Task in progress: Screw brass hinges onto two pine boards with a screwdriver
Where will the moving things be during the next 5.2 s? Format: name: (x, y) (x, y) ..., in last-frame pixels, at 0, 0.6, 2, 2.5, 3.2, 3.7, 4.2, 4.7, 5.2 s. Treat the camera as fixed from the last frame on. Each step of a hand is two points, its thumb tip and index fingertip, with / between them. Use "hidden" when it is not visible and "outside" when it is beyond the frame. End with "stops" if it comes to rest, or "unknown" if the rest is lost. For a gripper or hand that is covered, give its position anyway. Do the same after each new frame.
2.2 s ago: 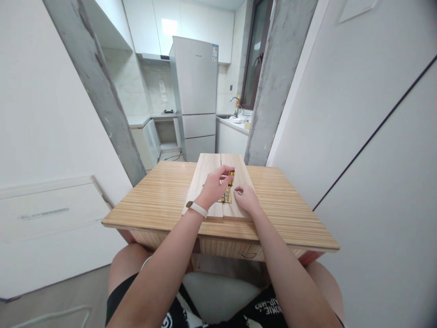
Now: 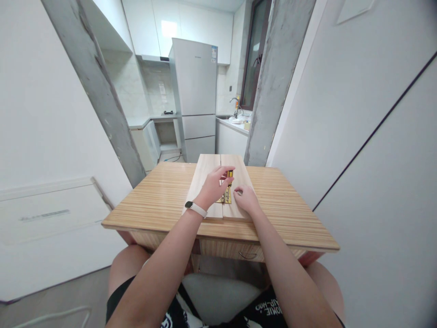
yellow and black screwdriver: (229, 180) (228, 181) (228, 181) (227, 180) (226, 179) (224, 178) (216, 174) (203, 173) (193, 177)
small dark screw: hidden hidden hidden hidden hidden hidden (222, 188) (214, 190) (212, 188)
left hand: (231, 178)/(236, 169) (231, 178)/(237, 168) (231, 180)/(236, 170) (232, 179)/(236, 170) (231, 180)/(235, 168) (230, 178)/(232, 168) (219, 171)/(218, 161) (205, 169)/(202, 160) (191, 171)/(186, 167)
right hand: (236, 192)/(234, 193) (236, 192)/(234, 193) (236, 192)/(234, 193) (236, 192)/(234, 193) (236, 192)/(234, 193) (236, 192)/(234, 193) (227, 198)/(228, 199) (220, 192)/(219, 193) (215, 182)/(214, 184)

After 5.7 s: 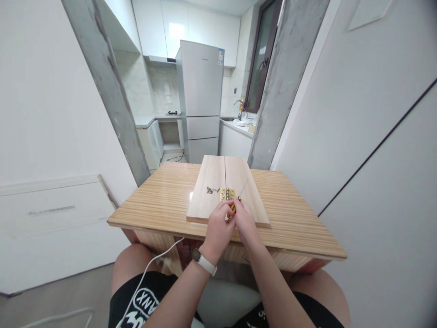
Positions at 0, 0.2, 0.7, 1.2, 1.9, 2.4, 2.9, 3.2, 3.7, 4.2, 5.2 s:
yellow and black screwdriver: (235, 206) (247, 198) (244, 206) (174, 203) stops
pine board: (212, 185) (212, 185) (211, 185) (211, 185) (175, 185) (155, 183) (154, 184) (154, 183) (155, 183) (162, 184) (199, 190)
pine board: (241, 187) (241, 187) (241, 187) (240, 186) (203, 188) (183, 186) (182, 186) (181, 186) (183, 185) (189, 187) (229, 194)
left hand: (235, 214)/(236, 217) (223, 212)/(224, 208) (197, 206)/(195, 201) (195, 205)/(193, 198) (148, 203)/(148, 197) (137, 201)/(131, 198) (134, 200)/(128, 197) (132, 200)/(124, 197) (136, 199)/(129, 196) (149, 198)/(142, 198) (189, 206)/(186, 202)
right hand: (235, 197)/(230, 202) (242, 198)/(243, 206) (245, 197)/(252, 203) (255, 203)/(257, 204) (214, 206)/(218, 208) (192, 203)/(195, 204) (190, 202)/(194, 202) (192, 200)/(197, 196) (185, 203)/(191, 200) (197, 204)/(200, 204) (242, 215)/(244, 210)

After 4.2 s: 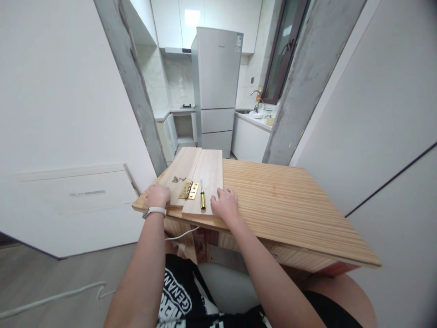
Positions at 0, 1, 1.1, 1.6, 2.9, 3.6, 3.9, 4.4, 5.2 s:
yellow and black screwdriver: (203, 197) (203, 197) (203, 197) (203, 197) (265, 201) (260, 187) (260, 187) hidden hidden
brass hinge: (189, 190) (189, 190) (189, 190) (189, 190) (189, 190) (189, 190) (247, 197) (248, 194) (254, 189)
pine board: (180, 175) (218, 182) (221, 183) (234, 186) (241, 178) stops
pine board: (207, 179) (251, 189) (255, 189) (268, 191) (287, 182) stops
left hand: (168, 188)/(162, 187) (206, 198)/(203, 193) (210, 198)/(206, 193) (221, 203)/(216, 196) (227, 196)/(225, 189) (236, 194)/(236, 190) (235, 193)/(236, 186) (242, 195)/(244, 182) (250, 190)/(248, 188)
right hand: (214, 196)/(217, 196) (260, 209)/(262, 205) (264, 211)/(266, 206) (278, 211)/(279, 208) (266, 204)/(267, 207) (250, 206)/(251, 188) (251, 210)/(247, 186) (251, 209)/(245, 181) (262, 193)/(260, 191)

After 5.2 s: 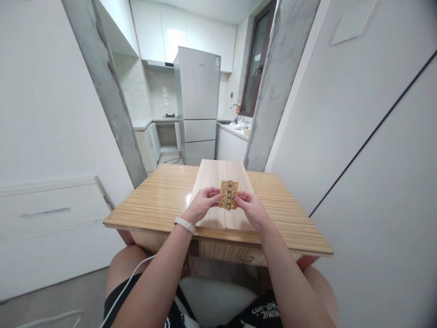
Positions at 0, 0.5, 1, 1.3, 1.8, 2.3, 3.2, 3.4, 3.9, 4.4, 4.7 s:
brass hinge: (229, 195) (231, 183) (232, 191) (233, 189) (232, 192) (236, 195) (237, 192) (238, 191) (239, 194) (230, 191) (226, 204)
left hand: (224, 196)/(223, 194) (227, 192)/(230, 191) (225, 193)/(224, 190) (226, 190)/(225, 189) (224, 191)/(224, 190) (226, 197)/(231, 197) (225, 197)/(231, 194) (227, 196)/(233, 194) (230, 199)/(235, 199) (222, 193)/(220, 192) (220, 203)/(219, 199)
right hand: (235, 197)/(234, 196) (231, 191)/(231, 193) (237, 193)/(235, 192) (236, 190)/(239, 191) (237, 193)/(239, 194) (245, 196)/(239, 197) (247, 197)/(241, 192) (246, 196)/(239, 192) (239, 199)/(238, 198) (235, 193)/(235, 194) (232, 204)/(231, 203)

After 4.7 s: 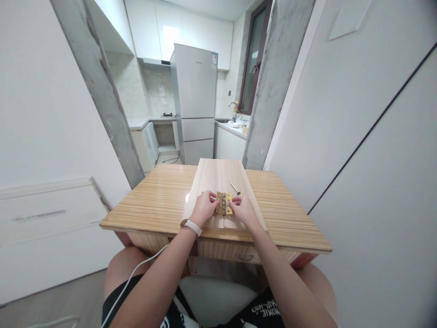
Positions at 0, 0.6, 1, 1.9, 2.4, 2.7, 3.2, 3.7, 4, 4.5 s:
left hand: (219, 203)/(217, 198) (219, 202)/(218, 197) (219, 211)/(220, 198) stops
right hand: (230, 202)/(230, 202) (230, 202)/(229, 205) (226, 211)/(227, 205) (230, 211)/(229, 203) stops

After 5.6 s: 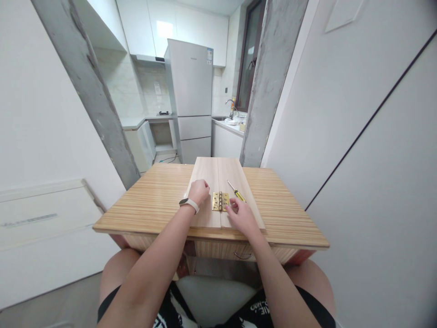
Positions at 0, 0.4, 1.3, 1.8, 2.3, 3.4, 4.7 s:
yellow and black screwdriver: (238, 193) (237, 194) (238, 194) (239, 195) (239, 195) (238, 194) (227, 174)
left hand: (210, 188)/(210, 188) (214, 187)/(216, 186) (214, 192)/(219, 192) stops
right hand: (228, 206)/(228, 202) (235, 198)/(235, 197) (242, 200)/(241, 200) (242, 201)/(241, 200) (241, 202)/(241, 200) (242, 202)/(241, 199) (229, 169)/(226, 164)

